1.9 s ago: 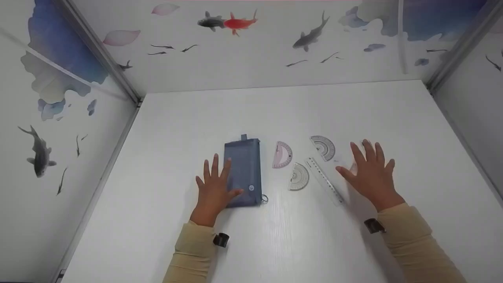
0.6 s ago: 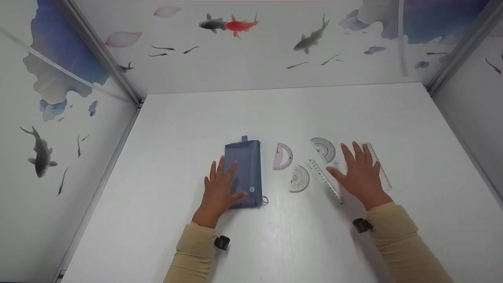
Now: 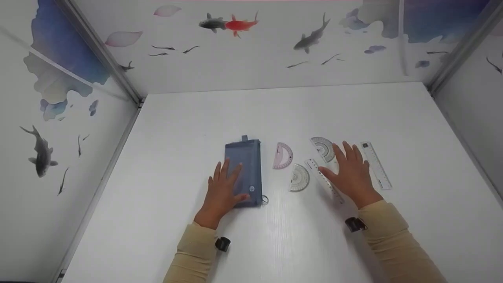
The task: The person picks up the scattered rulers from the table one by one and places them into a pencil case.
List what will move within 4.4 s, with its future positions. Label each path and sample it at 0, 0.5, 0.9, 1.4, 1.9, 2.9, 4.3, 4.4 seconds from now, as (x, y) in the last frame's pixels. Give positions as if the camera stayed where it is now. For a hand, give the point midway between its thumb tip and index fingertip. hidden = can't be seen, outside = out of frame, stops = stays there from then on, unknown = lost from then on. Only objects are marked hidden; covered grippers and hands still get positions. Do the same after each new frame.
right hand: (330, 157) (324, 160) (319, 165) (313, 168) (308, 169) (303, 172) (302, 176) (302, 176)

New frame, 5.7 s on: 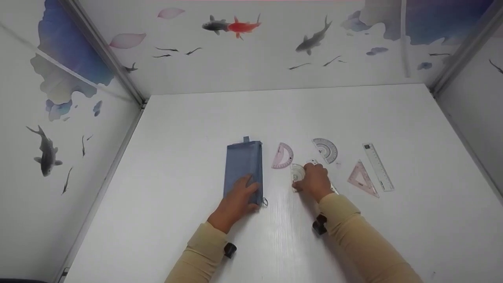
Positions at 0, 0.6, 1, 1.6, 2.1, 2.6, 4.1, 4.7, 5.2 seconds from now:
clear yellowish protractor: (299, 176) (299, 175) (299, 176) (298, 177) (298, 176) (295, 177) (269, 176) (264, 176) hidden
right hand: (302, 179) (306, 175) (307, 174) (307, 172) (307, 173) (301, 172) (274, 171) (268, 173) (266, 174)

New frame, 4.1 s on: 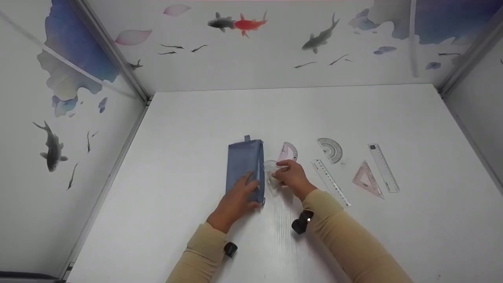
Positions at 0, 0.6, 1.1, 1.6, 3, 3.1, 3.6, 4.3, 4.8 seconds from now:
right hand: (278, 171) (272, 172) (269, 173) (270, 172) (281, 165) (282, 164) (292, 163) (297, 163) (301, 168)

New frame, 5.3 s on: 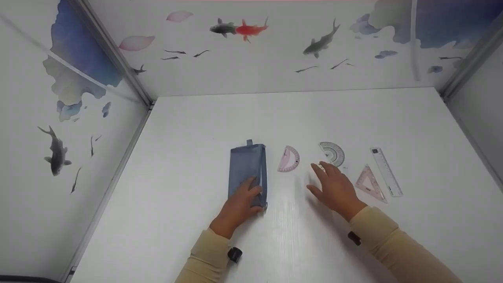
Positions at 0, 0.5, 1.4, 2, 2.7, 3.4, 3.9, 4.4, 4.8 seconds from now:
right hand: (314, 176) (326, 178) (334, 182) (338, 186) (341, 196) stops

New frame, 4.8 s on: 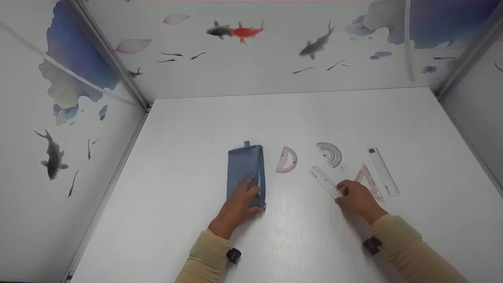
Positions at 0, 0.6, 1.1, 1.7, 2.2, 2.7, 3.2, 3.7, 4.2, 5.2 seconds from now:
clear straight ruler: (330, 186) (330, 186) (331, 184) (318, 175) (303, 171) (292, 169) (284, 169) (276, 171) (270, 172) (261, 177)
right hand: (340, 195) (341, 192) (340, 189) (326, 182) (311, 177) (300, 175) (292, 175) (283, 177) (276, 177) (270, 181)

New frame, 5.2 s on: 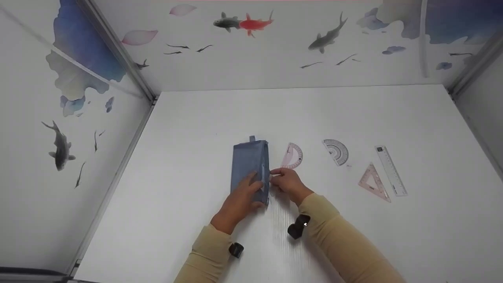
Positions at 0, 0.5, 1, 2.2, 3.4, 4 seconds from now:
right hand: (274, 177) (272, 176) (269, 175) (279, 165) (292, 156) (295, 155)

